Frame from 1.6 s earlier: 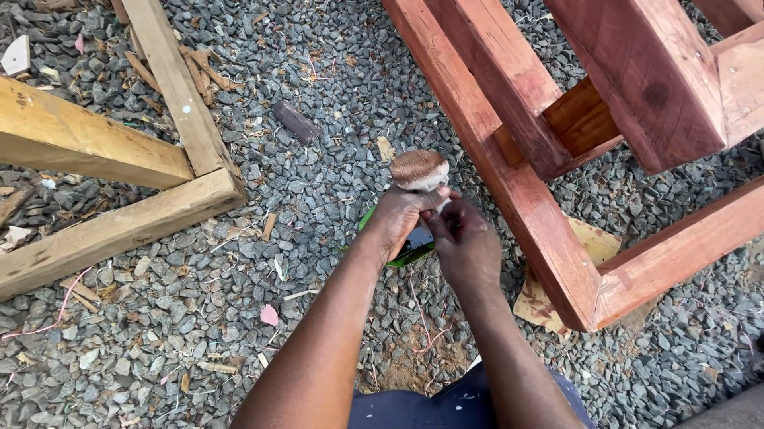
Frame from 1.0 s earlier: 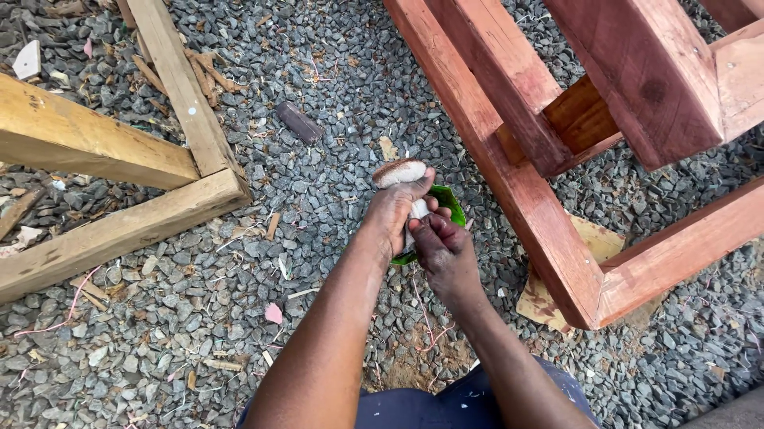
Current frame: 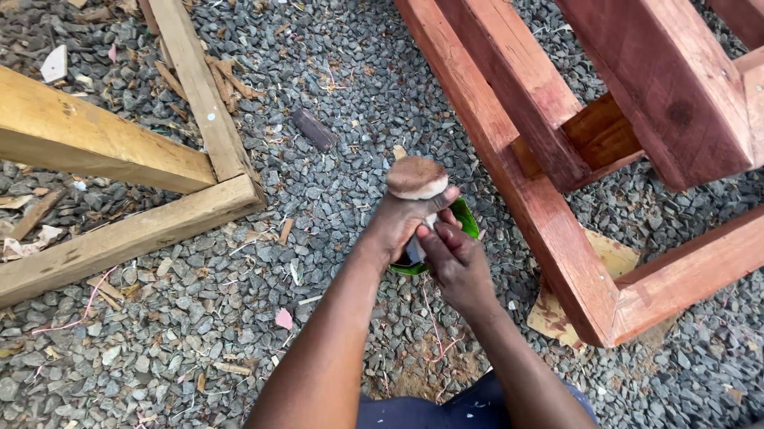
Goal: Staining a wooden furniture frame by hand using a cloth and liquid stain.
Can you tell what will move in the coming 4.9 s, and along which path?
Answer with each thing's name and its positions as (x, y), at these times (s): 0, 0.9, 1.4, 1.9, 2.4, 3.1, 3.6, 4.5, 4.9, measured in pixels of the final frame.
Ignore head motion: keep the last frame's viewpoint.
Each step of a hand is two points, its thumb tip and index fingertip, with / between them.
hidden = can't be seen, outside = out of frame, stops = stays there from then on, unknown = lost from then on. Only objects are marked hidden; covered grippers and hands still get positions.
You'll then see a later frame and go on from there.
stained white cloth pad: (418, 181) (467, 205) (415, 233) (405, 233) (410, 236) (410, 244) (413, 254) (407, 261) (413, 258)
green plastic stain container: (434, 234) (421, 230) (416, 233) (405, 233) (411, 232) (415, 232) (423, 229) stops
left hand: (467, 191)/(451, 194) (401, 217)/(391, 224) (381, 220)/(381, 224) (379, 219)/(379, 224) (384, 219)/(384, 222) (384, 217)/(385, 221) (389, 221)/(389, 225) stops
right hand: (432, 221)/(425, 244) (460, 203)/(469, 198) (413, 238)/(412, 225) (406, 235)/(408, 218) (408, 219)/(414, 215) (412, 231)/(414, 238) (414, 236)/(411, 237) (394, 254)/(397, 248) (403, 239)/(402, 239)

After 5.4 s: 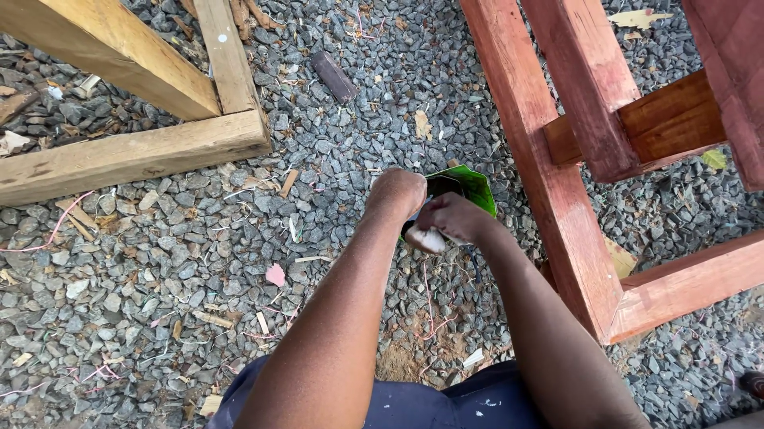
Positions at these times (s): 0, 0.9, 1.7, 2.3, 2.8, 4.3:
stained white cloth pad: (425, 240) (476, 230) (606, 230) (613, 192) (588, 197) hidden
green plastic stain container: (449, 200) (448, 204) (485, 224) stops
left hand: (414, 196)/(413, 201) (439, 185)/(420, 196) (581, 139)/(567, 124) (636, 168)/(645, 116) (616, 159)/(608, 110) (602, 160)/(620, 109)
right hand: (417, 228)/(413, 223) (489, 210)/(479, 205) (608, 236)/(614, 224) (604, 188)/(628, 173) (593, 196)/(587, 190) (627, 163)/(620, 146)

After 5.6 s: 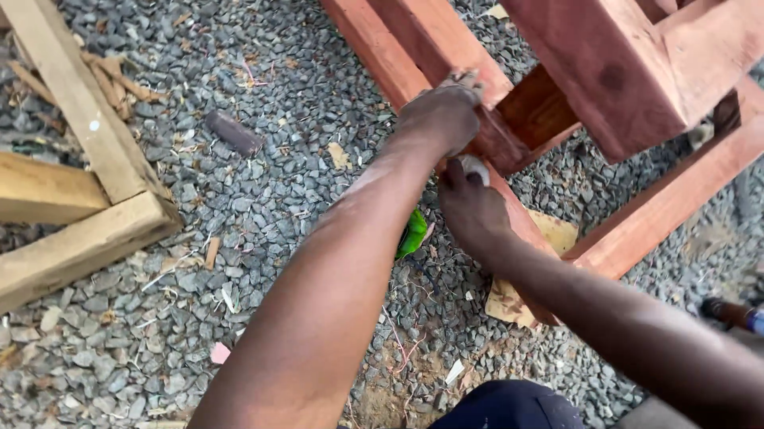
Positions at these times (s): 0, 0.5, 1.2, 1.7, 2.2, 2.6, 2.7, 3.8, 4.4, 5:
stained white cloth pad: (475, 170) hidden hidden hidden (483, 154) (475, 166) (474, 168) (427, 235) (529, 425) (421, 276)
green plastic stain container: (412, 234) (412, 234) (412, 234) (412, 234) (412, 234) (412, 234) (412, 234) (412, 234) (412, 234) (359, 225)
left hand: (476, 110)/(487, 82) (439, 97)/(452, 89) (440, 84)/(449, 87) (448, 81)/(455, 88) (449, 96)/(461, 95) (457, 110)/(467, 86) (463, 105)/(469, 81) (459, 112)/(470, 94) (322, 373)/(314, 359) (327, 257)/(326, 268)
right hand: (456, 201)/(445, 181) (446, 169)/(446, 170) (480, 161)/(477, 158) (482, 205)/(477, 200) (474, 212)/(469, 205) (453, 199)/(446, 188) (448, 195)/(442, 184) (430, 199)/(417, 189) (547, 415)/(511, 426) (437, 260)/(425, 289)

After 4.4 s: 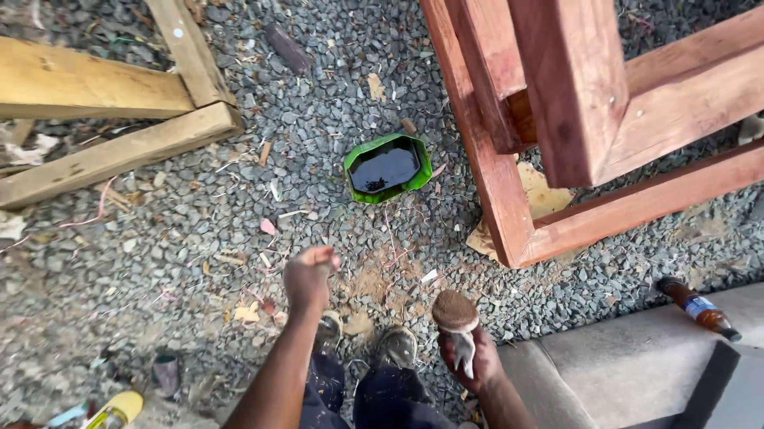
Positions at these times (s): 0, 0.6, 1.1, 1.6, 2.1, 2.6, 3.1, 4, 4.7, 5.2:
stained white cloth pad: (456, 318) (411, 215) (411, 190) (407, 141) (368, 54) (329, 46) (325, 47) (320, 57) (320, 45) (318, 50)
green plastic stain container: (387, 168) (385, 168) (374, 146) (342, 51) (336, 35) stops
left hand: (334, 260)/(331, 251) (352, 180)/(350, 187) (322, 153)/(321, 152) (317, 87)/(311, 91) (388, 147)/(384, 144) (372, 121)/(377, 116) (367, 114)/(366, 109) (328, 83)/(304, 78) (329, 84)/(313, 83) (331, 87)/(314, 85)
right hand: (469, 316)/(446, 316) (425, 207)/(411, 226) (426, 184)/(415, 193) (426, 132)/(416, 146) (370, 42)/(376, 43) (341, 54)/(332, 40) (327, 41)/(325, 45) (326, 43)/(329, 51) (326, 32)/(328, 42) (328, 32)/(328, 43)

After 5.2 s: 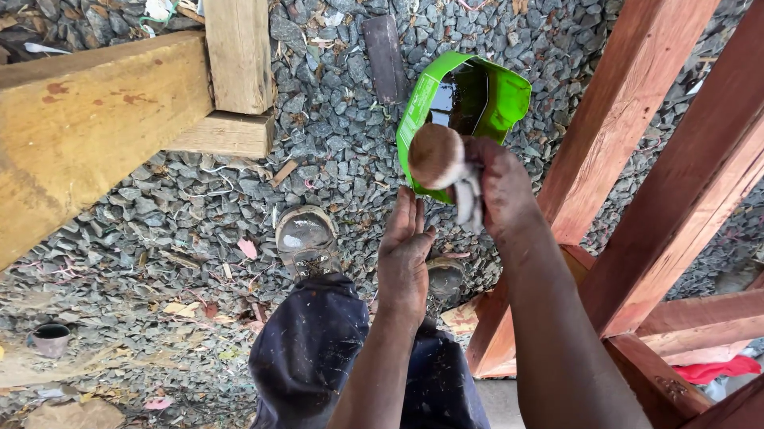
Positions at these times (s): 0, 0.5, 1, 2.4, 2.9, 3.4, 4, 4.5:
stained white cloth pad: (439, 160) (452, 162) (516, 220) (587, 250) (585, 248) (566, 305) (597, 246) (585, 238)
left hand: (432, 230)/(403, 186) (439, 236)/(411, 189) (441, 246)/(419, 205) (479, 264)/(480, 231) (474, 251)/(478, 227) (469, 260)/(475, 234) (475, 264)/(481, 242) (463, 253)/(470, 232)
right hand: (470, 155)/(455, 153) (470, 148)/(459, 152) (553, 201)/(526, 200) (552, 204)/(563, 203) (553, 228)/(565, 231) (525, 294)/(551, 280) (601, 206)/(595, 204) (594, 245)/(593, 245)

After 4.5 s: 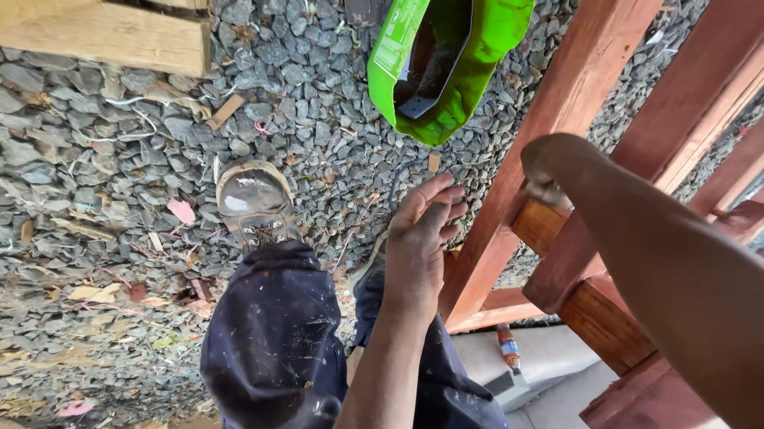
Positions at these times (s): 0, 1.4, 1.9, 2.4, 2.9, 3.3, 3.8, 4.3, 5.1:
stained white cloth pad: (546, 191) hidden hidden hidden hidden (447, 220) (437, 192) (419, 50) (434, 82)
left hand: (445, 201)/(449, 178) (451, 209)/(456, 183) (452, 206)/(458, 182) (463, 215)/(468, 191) (442, 205)/(447, 188) (414, 205)/(416, 189) (382, 185)/(377, 172) (391, 191)/(395, 175) (422, 180)/(375, 138)
right hand: (554, 196)/(552, 198) (492, 226)/(492, 228) (542, 177)/(544, 181) (492, 252)/(498, 245) (530, 172)/(537, 181) (453, 195)/(446, 202) (455, 169)/(447, 178) (430, 80)/(428, 30) (457, 88)/(451, 88)

